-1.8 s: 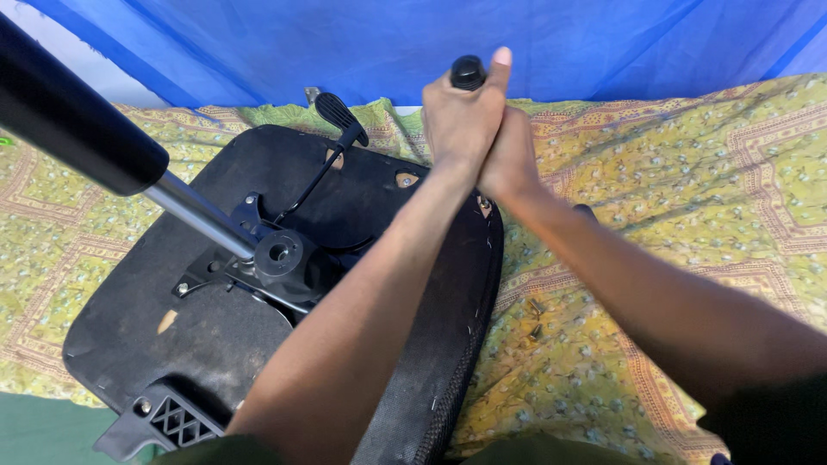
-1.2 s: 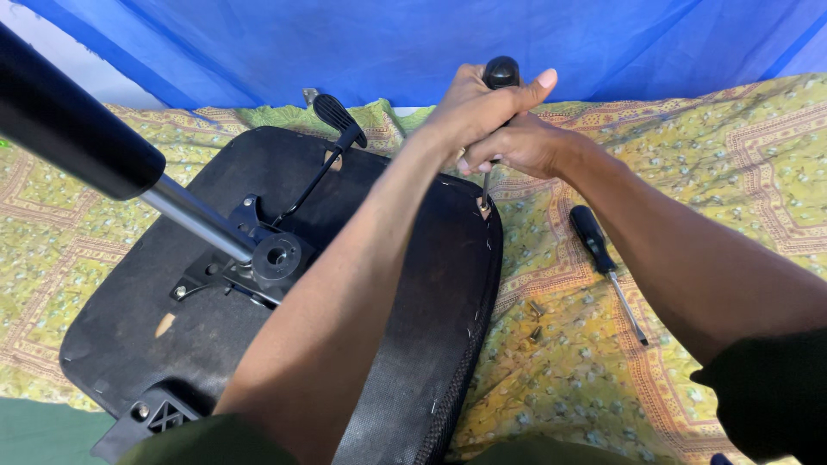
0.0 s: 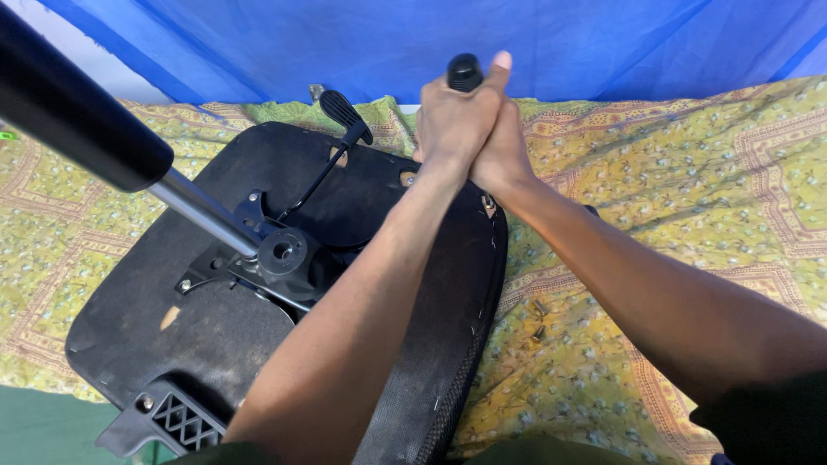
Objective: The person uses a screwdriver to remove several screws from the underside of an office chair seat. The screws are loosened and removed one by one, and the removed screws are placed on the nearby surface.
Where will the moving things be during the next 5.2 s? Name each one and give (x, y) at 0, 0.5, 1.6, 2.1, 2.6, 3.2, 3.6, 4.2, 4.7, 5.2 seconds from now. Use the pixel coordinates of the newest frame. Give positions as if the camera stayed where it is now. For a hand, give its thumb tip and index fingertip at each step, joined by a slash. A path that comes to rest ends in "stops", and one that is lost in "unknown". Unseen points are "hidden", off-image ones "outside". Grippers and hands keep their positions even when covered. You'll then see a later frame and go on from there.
large screwdriver with black ribbed handle: (469, 101) (489, 111) (481, 97) (496, 112) (472, 102) (491, 112) (490, 118) (487, 113) (491, 105) (501, 103)
left hand: (506, 62)/(488, 103) (540, 80)/(513, 104) (518, 54)/(498, 100) (547, 87)/(493, 103) (505, 73)/(495, 107) (520, 95)/(508, 102) (526, 109)/(522, 112) (519, 110)/(515, 114) (521, 116)/(518, 117) (537, 118)/(524, 123)
right hand: (442, 115)/(441, 117) (456, 160)/(458, 151) (473, 104)/(472, 104) (464, 172)/(461, 159) (508, 75)/(508, 66) (459, 62)/(497, 63) (474, 78)/(485, 84) (440, 50)/(458, 87) (451, 49)/(465, 79) (462, 31)/(497, 70)

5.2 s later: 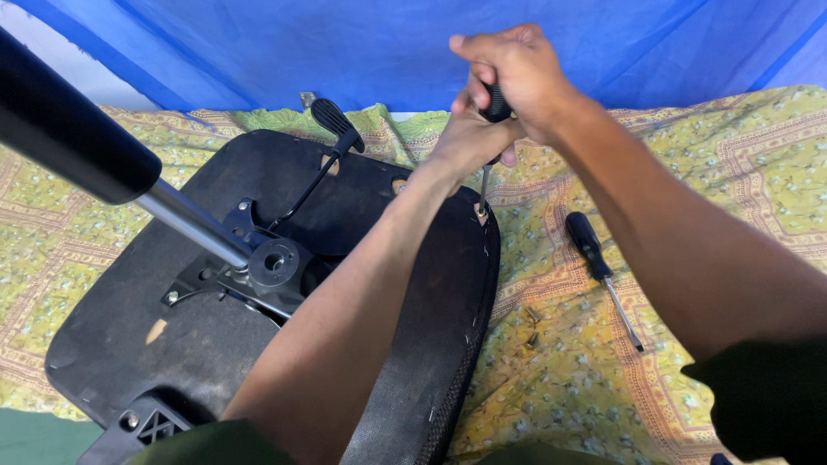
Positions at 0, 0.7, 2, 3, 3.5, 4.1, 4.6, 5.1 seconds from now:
large screwdriver with black ribbed handle: (495, 112) (486, 112) (506, 122) (495, 122) (491, 126) (489, 111) (497, 124) (479, 124)
left hand: (530, 127)/(517, 132) (516, 125)/(503, 139) (532, 146)/(511, 142) (517, 140)/(506, 136) (522, 139)/(504, 122) (511, 135)/(500, 134) (520, 146)/(521, 151) (514, 130)/(512, 136)
right hand: (457, 42)/(491, 80) (436, 64)/(461, 90) (460, 65)/(507, 97) (456, 70)/(481, 98) (456, 81)/(483, 101) (447, 59)/(461, 84) (453, 93)/(485, 111) (458, 65)/(465, 91)

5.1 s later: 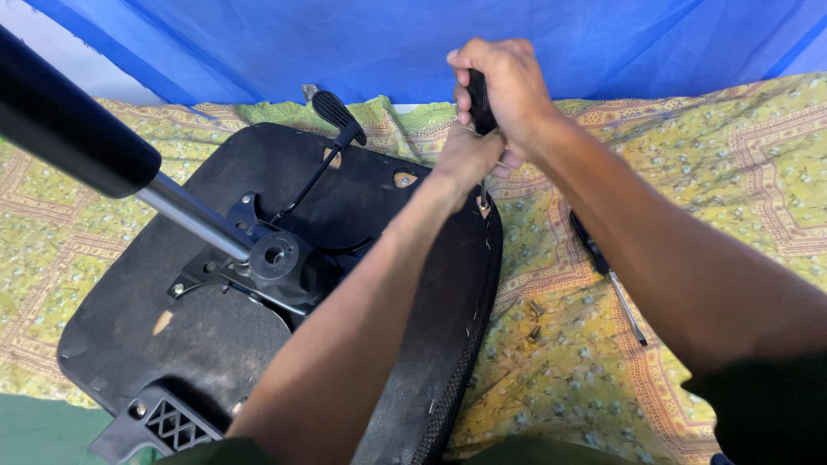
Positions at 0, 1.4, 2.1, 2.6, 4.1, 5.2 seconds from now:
large screwdriver with black ribbed handle: (482, 116) (504, 95) (484, 117) (490, 117) (487, 114) (495, 114)
left hand: (517, 122)/(516, 128) (526, 137)/(506, 140) (507, 131)/(499, 128) (519, 130)/(513, 127) (517, 136)/(503, 150) (513, 140)/(509, 149)
right hand: (460, 56)/(467, 82) (469, 32)/(476, 56) (445, 69)/(462, 88) (448, 58)/(473, 81) (466, 42)/(478, 76) (472, 68)/(482, 87)

